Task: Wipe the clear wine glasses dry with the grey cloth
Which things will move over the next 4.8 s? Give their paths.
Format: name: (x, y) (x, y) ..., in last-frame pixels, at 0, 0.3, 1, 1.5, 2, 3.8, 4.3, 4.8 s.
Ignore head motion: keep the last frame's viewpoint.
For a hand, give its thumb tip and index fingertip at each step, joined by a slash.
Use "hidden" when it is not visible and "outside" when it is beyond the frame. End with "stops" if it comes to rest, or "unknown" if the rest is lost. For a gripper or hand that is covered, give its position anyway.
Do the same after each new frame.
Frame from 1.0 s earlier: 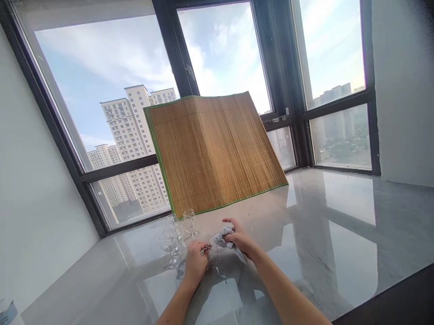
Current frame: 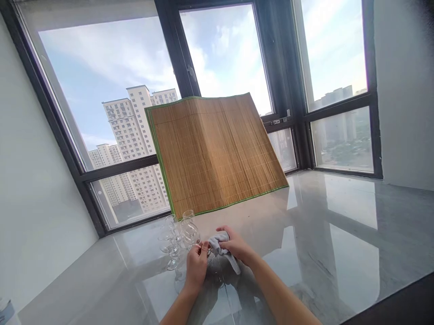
grey cloth: (220, 245) (223, 246) (220, 244) (218, 253) (221, 243) (238, 222) (221, 232) (211, 236)
clear wine glass: (192, 235) (189, 236) (215, 247) (205, 241) (217, 237) (235, 208) stops
clear wine glass: hidden hidden hidden hidden hidden hidden (192, 235) (206, 238)
left hand: (207, 240)/(207, 256) (205, 239)/(207, 250) (213, 250)/(214, 260) (216, 253)/(221, 251) (211, 250)/(213, 249) unknown
right hand: (219, 245)/(217, 232) (223, 249)/(219, 234) (218, 244)/(217, 226) (215, 254)/(211, 232) (218, 243)/(220, 224) (240, 219)/(248, 206) (224, 234)/(224, 217) (216, 243)/(210, 221)

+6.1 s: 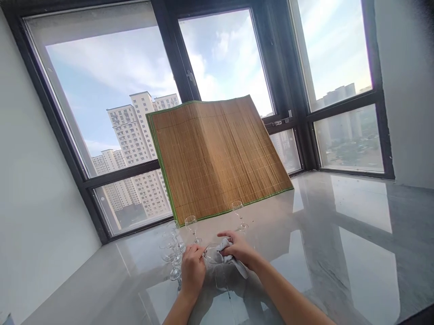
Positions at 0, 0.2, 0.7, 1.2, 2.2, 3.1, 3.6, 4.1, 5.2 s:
grey cloth: (229, 251) (224, 250) (230, 232) (221, 255) (227, 237) (229, 235) (219, 265) (217, 263) (243, 238)
clear wine glass: (214, 255) (214, 254) (213, 244) (199, 243) (213, 248) (213, 250) (210, 245) (211, 243) (241, 221)
clear wine glass: (172, 261) (172, 261) (172, 261) (172, 261) (172, 261) (173, 250) (174, 248) (191, 247) (195, 248)
left hand: (200, 255)/(208, 253) (204, 254)/(209, 257) (213, 251)/(213, 257) (210, 249)/(212, 257) (215, 253)/(211, 265) (176, 253)/(172, 244) (182, 252)/(171, 250) (200, 248)/(191, 242) (205, 249)/(197, 244)
right hand: (223, 256)/(218, 237) (223, 252)/(218, 233) (228, 229)/(233, 220) (219, 262)/(214, 243) (225, 233)/(227, 225) (229, 231)/(229, 221) (218, 264)/(213, 248) (212, 262)/(210, 251) (238, 235)/(239, 228)

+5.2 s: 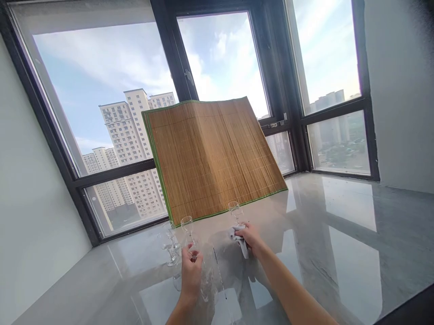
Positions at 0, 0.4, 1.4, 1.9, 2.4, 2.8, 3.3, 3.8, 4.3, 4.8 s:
grey cloth: (239, 237) (239, 244) (245, 239) (234, 219) (210, 251) (225, 232) (227, 247) (227, 243) (230, 229) (221, 249)
clear wine glass: (191, 248) (192, 249) (193, 249) (206, 246) (206, 248) (217, 246) (217, 253) (218, 252) (214, 245) (190, 243)
left hand: (201, 250)/(193, 244) (201, 250)/(194, 245) (203, 249)/(195, 244) (205, 257)/(207, 248) (199, 260)/(202, 252) (207, 258)/(211, 258) (205, 257)/(208, 253) (215, 262)/(215, 273) (210, 255)/(212, 262) (202, 249)/(200, 252)
right hand: (234, 235)/(235, 228) (236, 240)/(234, 231) (241, 235)/(244, 225) (234, 225)/(238, 211) (217, 259)/(205, 237) (230, 237)/(224, 220) (229, 250)/(222, 231) (227, 243)/(221, 223) (228, 228)/(230, 217) (222, 254)/(218, 234)

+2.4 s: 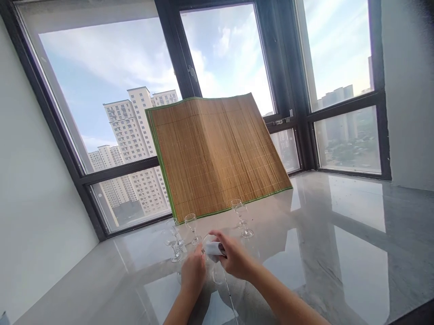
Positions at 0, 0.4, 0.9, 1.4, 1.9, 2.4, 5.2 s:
grey cloth: (214, 248) (229, 229) (231, 245) (230, 241) (234, 227) (225, 247) (246, 239)
clear wine glass: (210, 246) (221, 244) (221, 250) (222, 249) (218, 243) (195, 240) (247, 230)
left hand: (203, 257)/(206, 249) (211, 255)/(214, 256) (208, 254)/(212, 250) (219, 259)/(218, 270) (214, 252)/(216, 259) (206, 246)/(204, 249) unknown
right hand: (221, 257)/(209, 235) (234, 235)/(228, 218) (233, 248)/(225, 229) (231, 241)/(225, 221) (232, 226)/(234, 215) (226, 251)/(222, 231) (243, 237)/(253, 217)

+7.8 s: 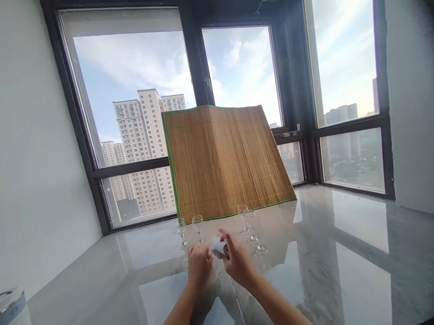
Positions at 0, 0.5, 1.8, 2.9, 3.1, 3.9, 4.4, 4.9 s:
grey cloth: (219, 248) (235, 244) (235, 244) (228, 248) (227, 258) (231, 248) (216, 272) (214, 268)
clear wine glass: (214, 248) (221, 249) (225, 248) (204, 239) (202, 241) (212, 248) (213, 242) (218, 238)
left hand: (208, 254)/(213, 252) (206, 249)/(213, 247) (210, 251)/(215, 249) (211, 243)/(213, 245) (209, 242)/(211, 244) (216, 254)/(214, 261) (182, 248)/(183, 244) (189, 246)/(189, 245)
right hand: (226, 254)/(218, 232) (239, 249)/(236, 229) (237, 246)/(238, 228) (229, 249)/(232, 234) (225, 259)/(226, 240) (230, 246)/(234, 233) (225, 274)/(214, 251) (225, 272)/(213, 252)

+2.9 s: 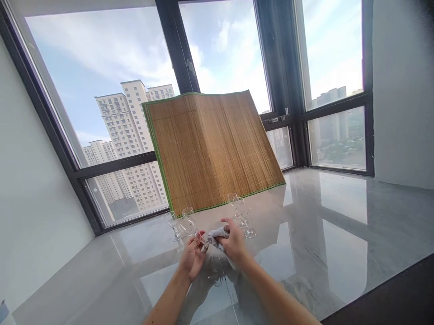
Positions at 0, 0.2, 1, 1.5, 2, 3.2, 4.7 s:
grey cloth: (218, 236) (217, 245) (220, 235) (207, 259) (205, 255) (217, 237) hidden
clear wine glass: (192, 230) (190, 232) (202, 237) (202, 232) (207, 227) (223, 209) (223, 209)
clear wine glass: (189, 218) (189, 218) (189, 218) (189, 218) (189, 218) (189, 218) (206, 228)
left hand: (200, 233)/(203, 234) (198, 232)/(201, 234) (207, 243)/(205, 249) (173, 240)/(175, 236) (181, 238)/(182, 236) (202, 245)/(200, 236) (201, 236)/(205, 240)
right hand: (218, 237)/(221, 222) (214, 247)/(216, 229) (219, 234)/(223, 221) (215, 260)/(204, 240) (216, 258)/(204, 241) (226, 239)/(218, 226) unknown

